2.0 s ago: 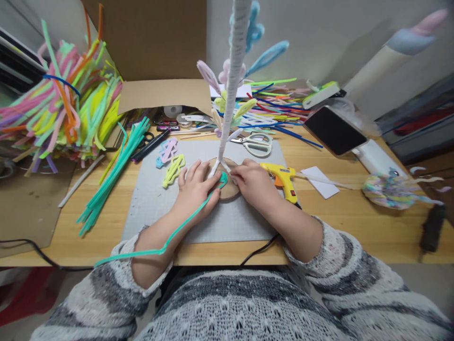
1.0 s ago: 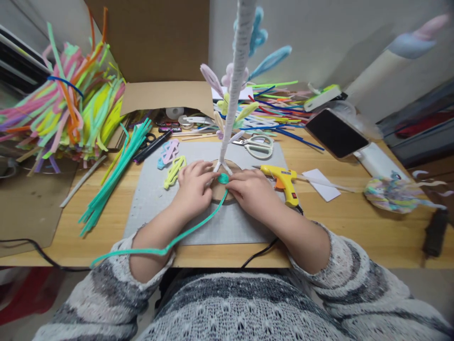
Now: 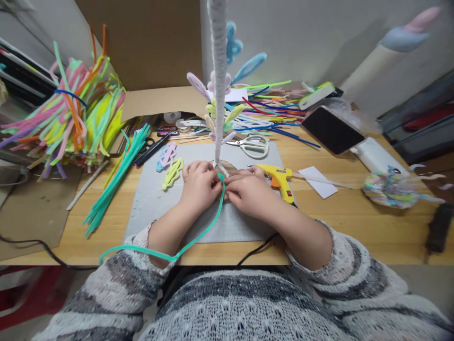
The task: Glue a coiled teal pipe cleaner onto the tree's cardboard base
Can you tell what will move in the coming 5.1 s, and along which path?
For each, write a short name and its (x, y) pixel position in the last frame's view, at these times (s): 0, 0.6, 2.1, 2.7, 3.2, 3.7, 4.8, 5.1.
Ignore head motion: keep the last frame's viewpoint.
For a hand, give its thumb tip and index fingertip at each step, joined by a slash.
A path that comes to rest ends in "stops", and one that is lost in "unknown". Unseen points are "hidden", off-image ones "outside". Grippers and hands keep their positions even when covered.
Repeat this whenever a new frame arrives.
long teal pipe cleaner with coiled end: (175, 259) (173, 264) (166, 258) (171, 263) (168, 263) (172, 264) (165, 258) (163, 257)
right hand: (230, 191)/(226, 198) (231, 196)/(231, 204) (227, 202)/(227, 209) (231, 197)/(231, 203) (232, 198)/(231, 201) (231, 198)/(231, 204) (231, 196)/(231, 203) (231, 195)/(230, 200)

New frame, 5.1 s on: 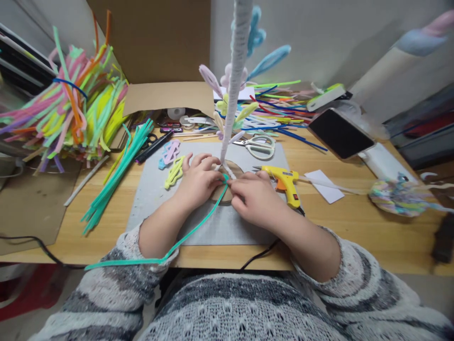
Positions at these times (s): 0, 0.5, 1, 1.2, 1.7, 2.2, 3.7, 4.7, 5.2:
long teal pipe cleaner with coiled end: (165, 260) (171, 260) (174, 256) (175, 255) (175, 256) (166, 256) (160, 251) (78, 232) (77, 176)
right hand: (236, 196)/(235, 202) (238, 198)/(238, 204) (229, 199)/(224, 199) (233, 198)/(228, 198) (233, 198)/(230, 202) (235, 199)/(228, 197) (237, 199)/(225, 191) stops

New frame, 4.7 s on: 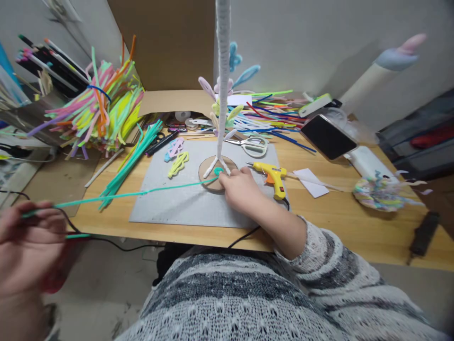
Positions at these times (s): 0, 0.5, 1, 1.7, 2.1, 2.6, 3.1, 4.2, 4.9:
long teal pipe cleaner with coiled end: (99, 199) (104, 156) (106, 202) (120, 171) (124, 166) (128, 164) (130, 169) (130, 171) (127, 171)

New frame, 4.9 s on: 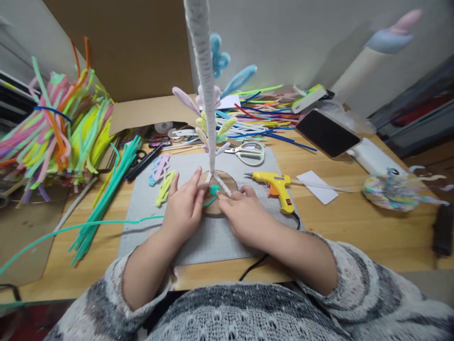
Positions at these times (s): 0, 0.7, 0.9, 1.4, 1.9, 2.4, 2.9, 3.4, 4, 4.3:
long teal pipe cleaner with coiled end: (96, 223) (94, 225) (93, 225) (115, 254) (116, 261) (116, 271) (119, 271) (120, 272) (117, 273) (116, 274)
yellow hot glue gun: (278, 185) (278, 185) (278, 185) (278, 185) (278, 185) (278, 185) (278, 185) (276, 183) (295, 172) (360, 170)
white pipe cleaner tree on round cardboard base: (210, 117) (210, 116) (210, 115) (215, 116) (217, 122) (220, 125) stops
left hand: (202, 192)/(203, 168) (200, 191)/(201, 167) (202, 194)/(203, 168) (221, 211)/(205, 170) (219, 218)/(212, 178) (216, 218)/(221, 207) (214, 217)/(221, 213) (211, 218)/(218, 217) stops
right hand: (230, 212)/(220, 210) (229, 212)/(220, 209) (230, 212)/(219, 208) (229, 214)/(218, 205) (231, 223)/(221, 218) (228, 222)/(220, 215) (252, 198)/(246, 202) (269, 194)/(284, 204) (293, 193)/(289, 183) (354, 184)/(332, 187)

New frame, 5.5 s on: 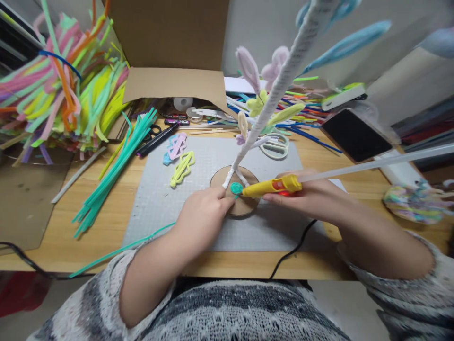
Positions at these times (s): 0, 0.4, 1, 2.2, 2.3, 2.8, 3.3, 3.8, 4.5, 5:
yellow hot glue gun: (275, 187) (273, 185) (271, 184) (274, 187) (274, 187) (276, 187) (273, 187) (271, 185) (269, 185) (265, 181)
white pipe cleaner tree on round cardboard base: (267, 114) (268, 112) (270, 112) (273, 110) (273, 110) (274, 109) stops
right hand: (263, 197)/(266, 198) (262, 197)/(261, 197) (258, 197)/(259, 196) (262, 198)/(270, 199) (261, 197)/(269, 199) (262, 196)/(268, 199) (259, 197)/(267, 199) (256, 196)/(267, 198) (255, 197)/(268, 197) (252, 192)/(262, 193)

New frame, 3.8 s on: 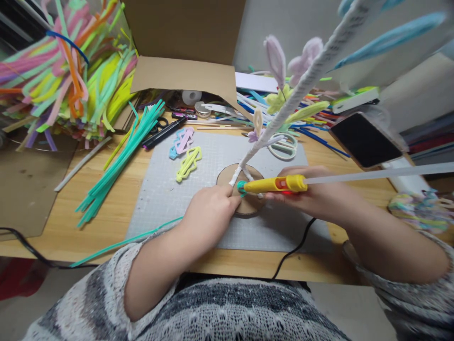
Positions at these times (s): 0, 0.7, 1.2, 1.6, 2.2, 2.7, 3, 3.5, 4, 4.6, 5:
yellow hot glue gun: (280, 185) (278, 185) (273, 181) (274, 176) (278, 172) (277, 173) (279, 173) (285, 176) (292, 185) (302, 196) (321, 192)
right hand: (266, 196)/(275, 198) (264, 196)/(277, 198) (261, 192)/(271, 192) (261, 186)/(266, 187) (266, 183)/(264, 184) (263, 182)/(265, 184) (265, 182)/(265, 183) (271, 184)/(269, 184) (278, 195)/(277, 193) (292, 192)/(291, 211) (317, 194)/(307, 193)

